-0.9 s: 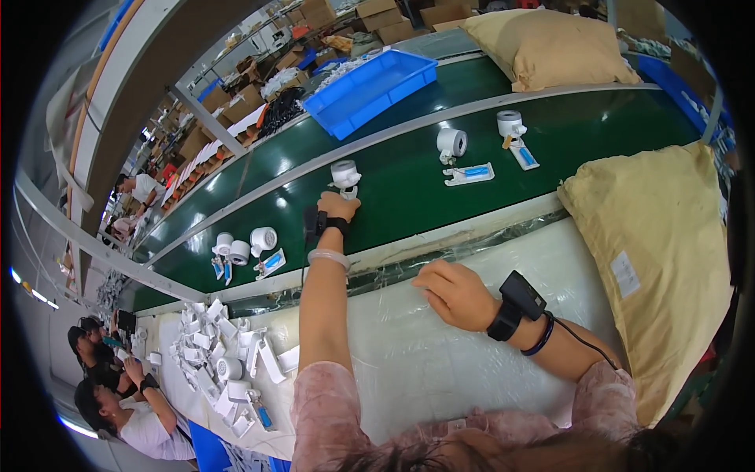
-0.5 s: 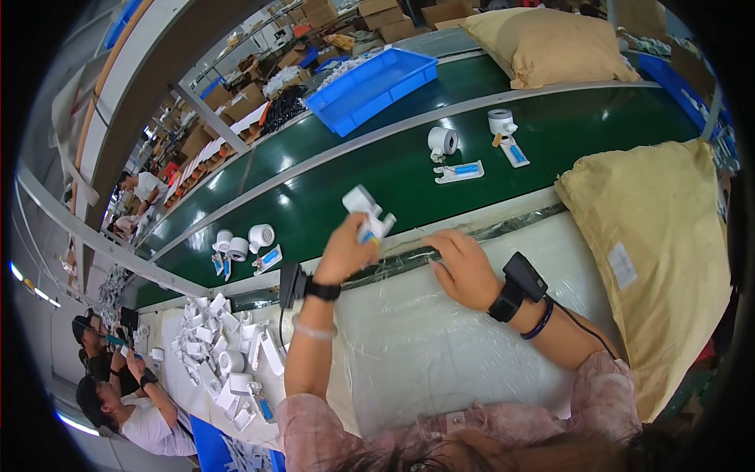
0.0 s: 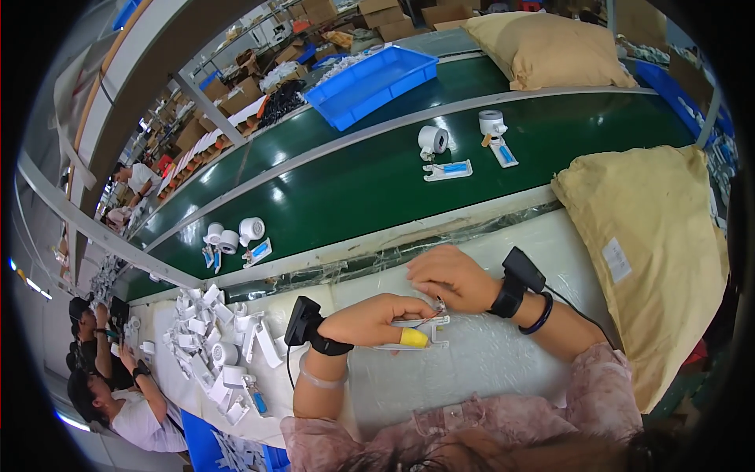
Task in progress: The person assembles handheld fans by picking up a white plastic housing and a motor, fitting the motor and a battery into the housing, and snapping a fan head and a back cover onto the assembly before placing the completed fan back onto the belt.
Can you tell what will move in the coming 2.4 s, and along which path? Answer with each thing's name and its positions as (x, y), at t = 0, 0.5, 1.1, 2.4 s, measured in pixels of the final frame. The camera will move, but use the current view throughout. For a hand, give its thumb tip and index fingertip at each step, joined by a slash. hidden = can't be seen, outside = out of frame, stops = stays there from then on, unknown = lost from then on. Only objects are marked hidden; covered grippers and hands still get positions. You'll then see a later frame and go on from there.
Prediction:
white plastic fan housing with blue battery: (421, 332) (393, 309) (392, 274) (409, 267)
round white fan motor head: (399, 249) (449, 324) (450, 307) (439, 279)
left hand: (423, 340)/(436, 315) (398, 318)/(410, 298) (394, 297)/(390, 278) (413, 269)/(417, 248)
right hand: (426, 292)/(408, 280) (434, 314)/(417, 307) (430, 293)/(425, 290) (438, 263)/(435, 259)

